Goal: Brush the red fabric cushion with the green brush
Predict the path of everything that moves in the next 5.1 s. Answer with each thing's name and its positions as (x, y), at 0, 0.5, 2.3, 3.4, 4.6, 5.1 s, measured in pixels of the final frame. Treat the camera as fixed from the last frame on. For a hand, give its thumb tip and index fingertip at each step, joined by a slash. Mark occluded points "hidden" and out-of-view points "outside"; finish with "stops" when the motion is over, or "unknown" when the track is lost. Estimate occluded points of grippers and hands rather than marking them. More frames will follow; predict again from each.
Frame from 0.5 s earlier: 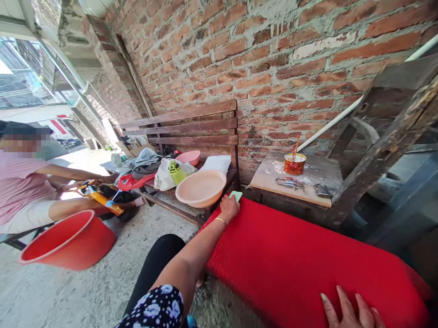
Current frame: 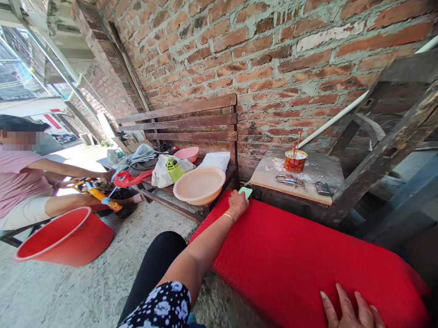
light green brush: (244, 193) (304, 229) hidden (243, 247) (266, 287) (282, 309)
left hand: (247, 201)/(243, 196) (302, 240)/(295, 229) unknown

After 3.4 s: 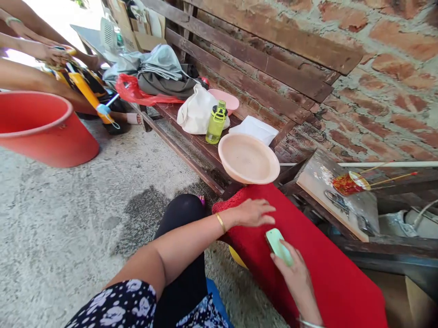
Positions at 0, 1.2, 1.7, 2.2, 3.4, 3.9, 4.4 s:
light green brush: (279, 247) (289, 285) (301, 308) hidden outside (262, 251) hidden
left hand: (273, 229)/(276, 216) (262, 216)/(262, 203) stops
right hand: (272, 253)/(275, 242) (288, 296)/(289, 282) (297, 321)/(298, 305) unknown

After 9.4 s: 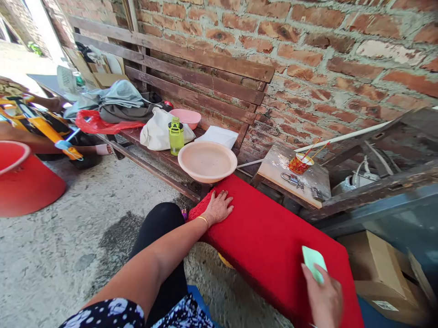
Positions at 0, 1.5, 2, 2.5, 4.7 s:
light green brush: (315, 264) hidden (260, 215) (312, 243) (308, 227)

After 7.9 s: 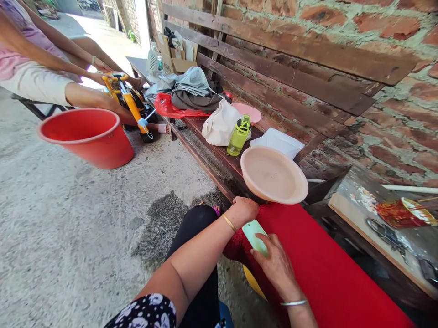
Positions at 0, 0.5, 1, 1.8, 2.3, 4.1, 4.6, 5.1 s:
light green brush: (256, 237) (257, 266) (286, 304) (280, 240) (289, 222) hidden (278, 273) outside
left hand: (251, 210)/(254, 211) (253, 211)/(256, 212) (252, 213)/(255, 214) (254, 214)/(254, 215) (254, 218)/(253, 214) (272, 232)/(270, 216) stops
right hand: (256, 247)/(254, 235) (261, 282)/(257, 264) (282, 319)/(281, 297) (281, 253)/(276, 238) (285, 228)/(285, 220) unknown

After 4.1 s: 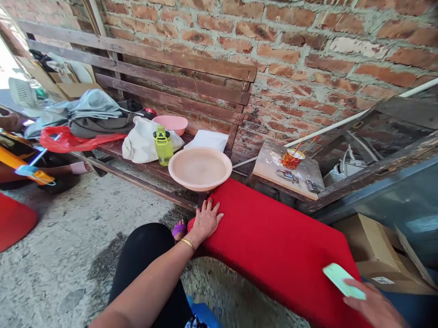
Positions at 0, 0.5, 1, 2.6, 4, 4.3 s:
light green brush: hidden (230, 243) (349, 301) hidden (326, 228) (233, 191)

